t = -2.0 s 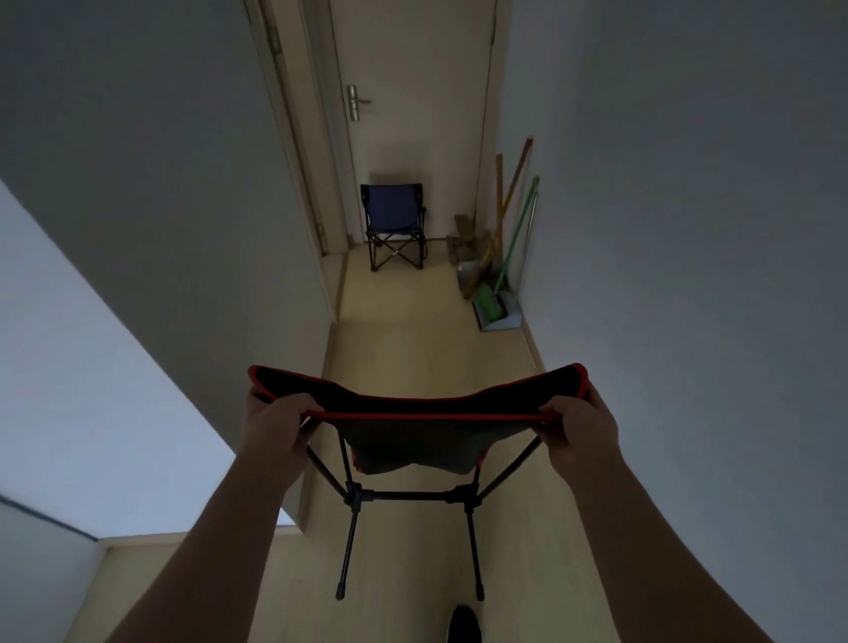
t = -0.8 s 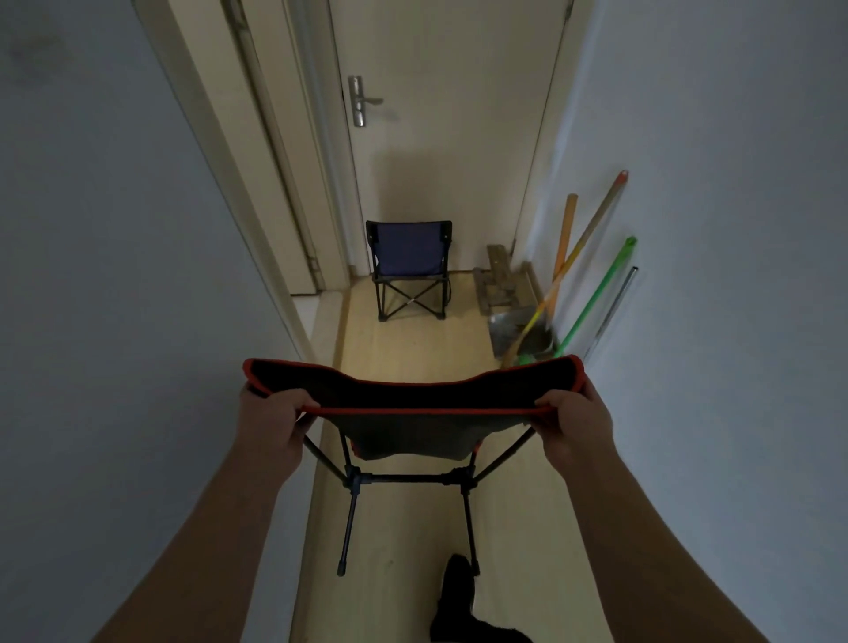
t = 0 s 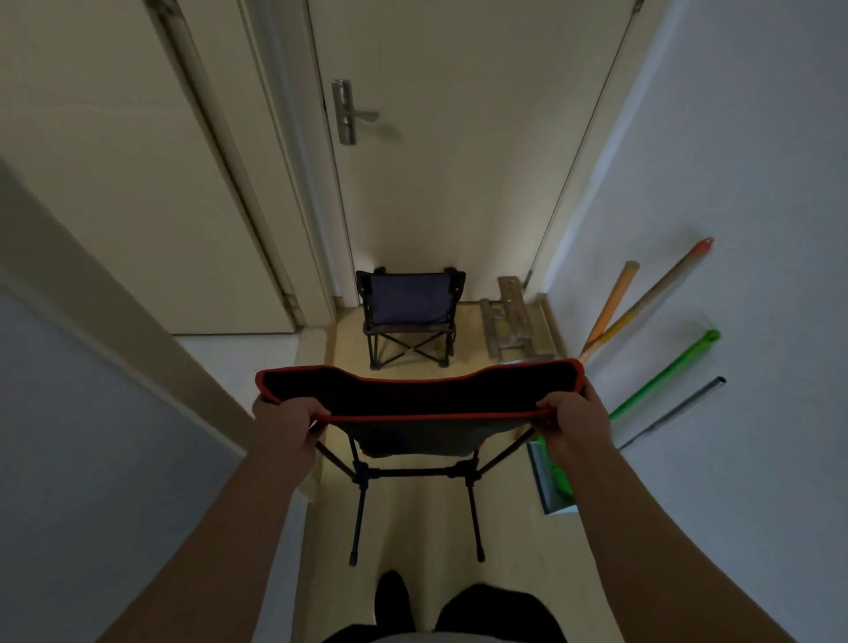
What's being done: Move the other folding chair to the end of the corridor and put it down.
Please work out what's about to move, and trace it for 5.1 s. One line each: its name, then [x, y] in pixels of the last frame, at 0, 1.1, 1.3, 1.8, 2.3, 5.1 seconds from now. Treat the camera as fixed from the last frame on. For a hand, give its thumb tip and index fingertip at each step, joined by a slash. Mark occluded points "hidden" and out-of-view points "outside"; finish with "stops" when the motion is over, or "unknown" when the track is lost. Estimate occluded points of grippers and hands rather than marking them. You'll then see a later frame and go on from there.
black folding chair with red trim: [419, 414] [439, 338] [439, 347] [439, 361] [445, 396] [437, 374]
left hand: [324, 417]/[308, 385] [369, 353]/[357, 341] [369, 368]/[357, 357] [368, 386]/[354, 383] [363, 433]/[354, 430] [373, 433]/[370, 439]
right hand: [538, 410]/[557, 370] [523, 347]/[530, 328] [522, 361]/[528, 341] [529, 374]/[532, 371] [540, 418]/[545, 414] [521, 419]/[520, 424]

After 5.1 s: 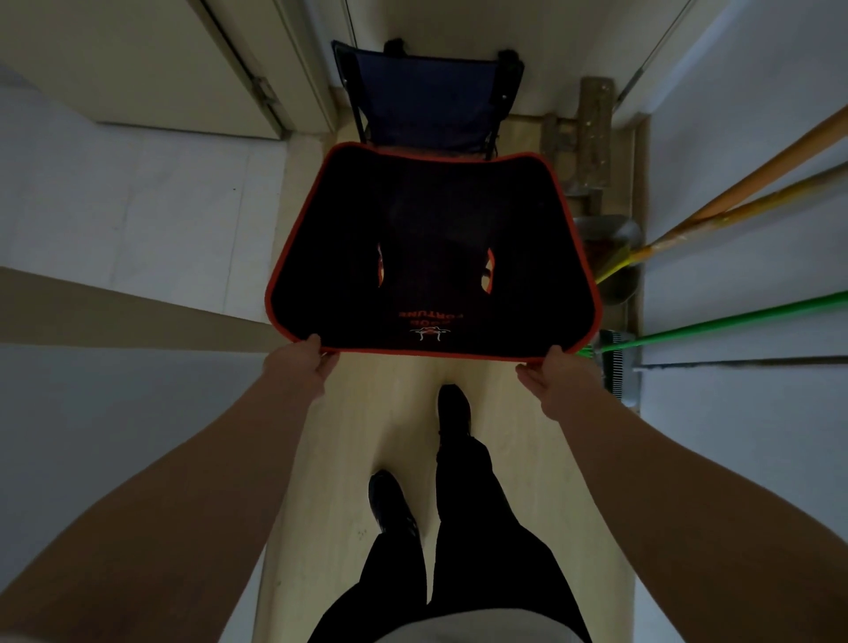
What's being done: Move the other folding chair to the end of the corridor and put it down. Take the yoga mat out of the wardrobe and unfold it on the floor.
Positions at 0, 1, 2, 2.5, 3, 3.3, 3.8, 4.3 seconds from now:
black folding chair with red trim: [435, 259] [446, 295] [446, 295] hidden hidden hidden hidden hidden
left hand: [324, 339]/[324, 340] [31, 506]/[158, 430] unknown
right hand: [546, 352]/[543, 355] [533, 515]/[515, 426] unknown

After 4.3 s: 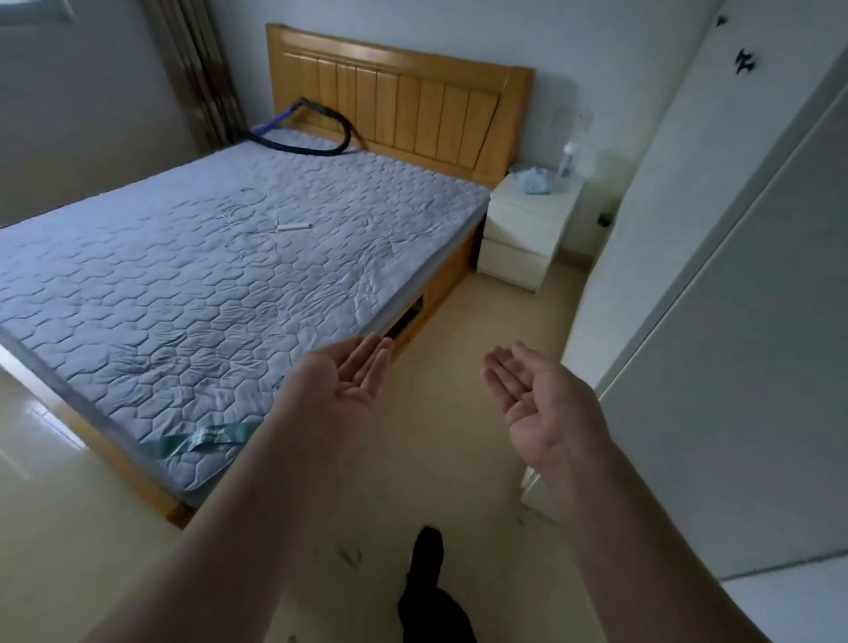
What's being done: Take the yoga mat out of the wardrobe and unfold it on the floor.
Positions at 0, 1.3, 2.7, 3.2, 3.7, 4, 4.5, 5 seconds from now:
white left wardrobe door: [649, 206] [649, 206] [649, 206] [817, 89] [733, 68] [710, 52] [649, 34] outside
left hand: [370, 345]/[380, 340] [506, 101]/[511, 104] [709, 26]/[708, 28] [719, 54]/[741, 50] [661, 52]/[673, 33] [645, 51]/[665, 36] [613, 54]/[622, 50] [578, 36]/[583, 30]
right hand: [507, 346]/[500, 349] [556, 109]/[555, 113] [681, 44]/[683, 43] [671, 56]/[668, 52] [667, 34]/[677, 47] [662, 38]/[661, 50] [622, 36]/[632, 38] [585, 19]/[572, 31]

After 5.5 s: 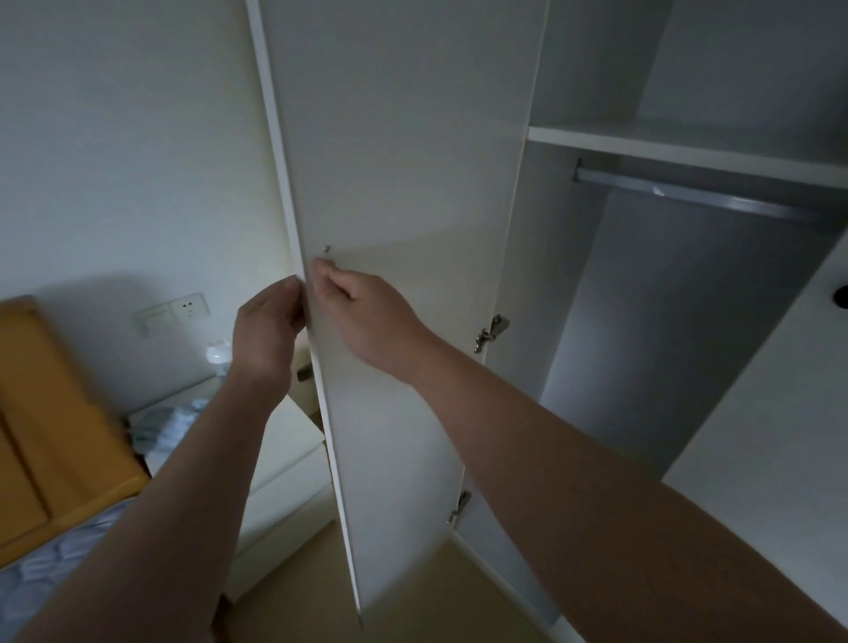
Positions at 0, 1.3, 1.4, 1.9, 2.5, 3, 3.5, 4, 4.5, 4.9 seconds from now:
white left wardrobe door: [404, 265] [455, 240] stops
white right wardrobe door: [788, 451] [788, 451] [788, 451] outside outside outside hidden hidden outside outside
left hand: [306, 293]/[313, 290] [743, 289]/[749, 316] [739, 287]/[746, 310] [778, 297]/[781, 314] outside unknown
right hand: [321, 276]/[319, 270] outside outside outside outside unknown

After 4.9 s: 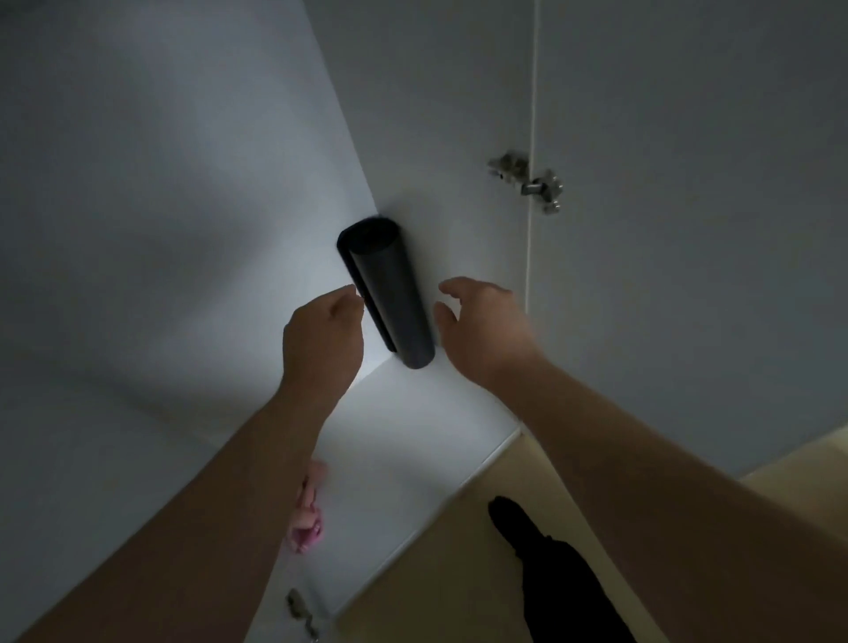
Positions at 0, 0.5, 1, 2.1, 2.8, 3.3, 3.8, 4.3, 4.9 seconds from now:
left hand: [351, 299]/[368, 307] [354, 279]/[365, 283] unknown
right hand: [440, 300]/[442, 282] [400, 280]/[402, 270] unknown

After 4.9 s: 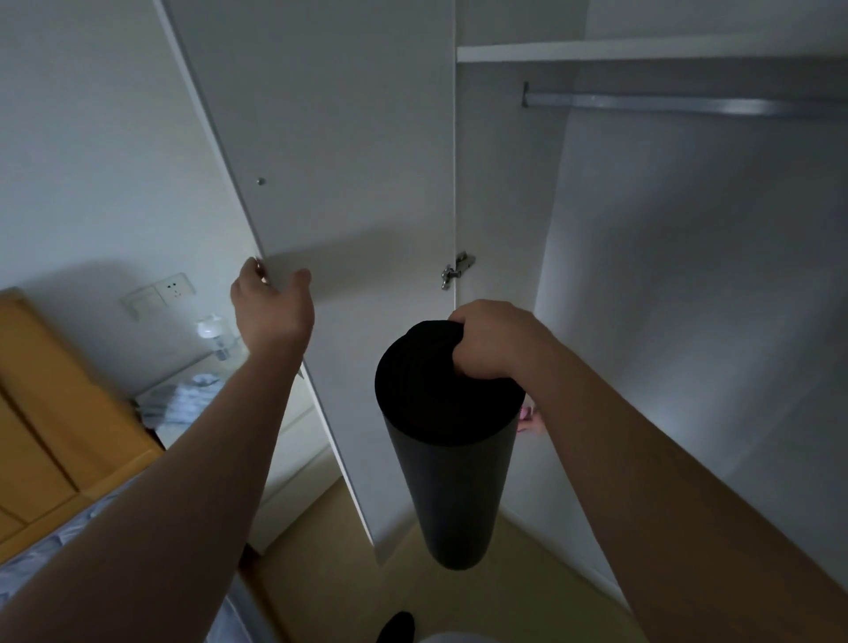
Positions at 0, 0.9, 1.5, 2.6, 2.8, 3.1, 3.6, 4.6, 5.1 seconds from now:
white left wardrobe door: [355, 232] [486, 253] [551, 203] [542, 189] [548, 194] [557, 223] stops
rolled dark yoga mat: [452, 440] [591, 503] [669, 469] [605, 447] [599, 457] [614, 511] outside outside outside
left hand: [303, 268]/[281, 272] [534, 296]/[504, 302] [656, 264]/[611, 297] [681, 241]/[636, 273] [659, 250]/[633, 272] [734, 335]/[726, 344] outside outside outside
right hand: [464, 355]/[449, 348] [624, 406]/[604, 380] [731, 393]/[708, 373] [690, 403]/[699, 383] [682, 420]/[702, 400] [730, 496]/[741, 468] outside outside outside

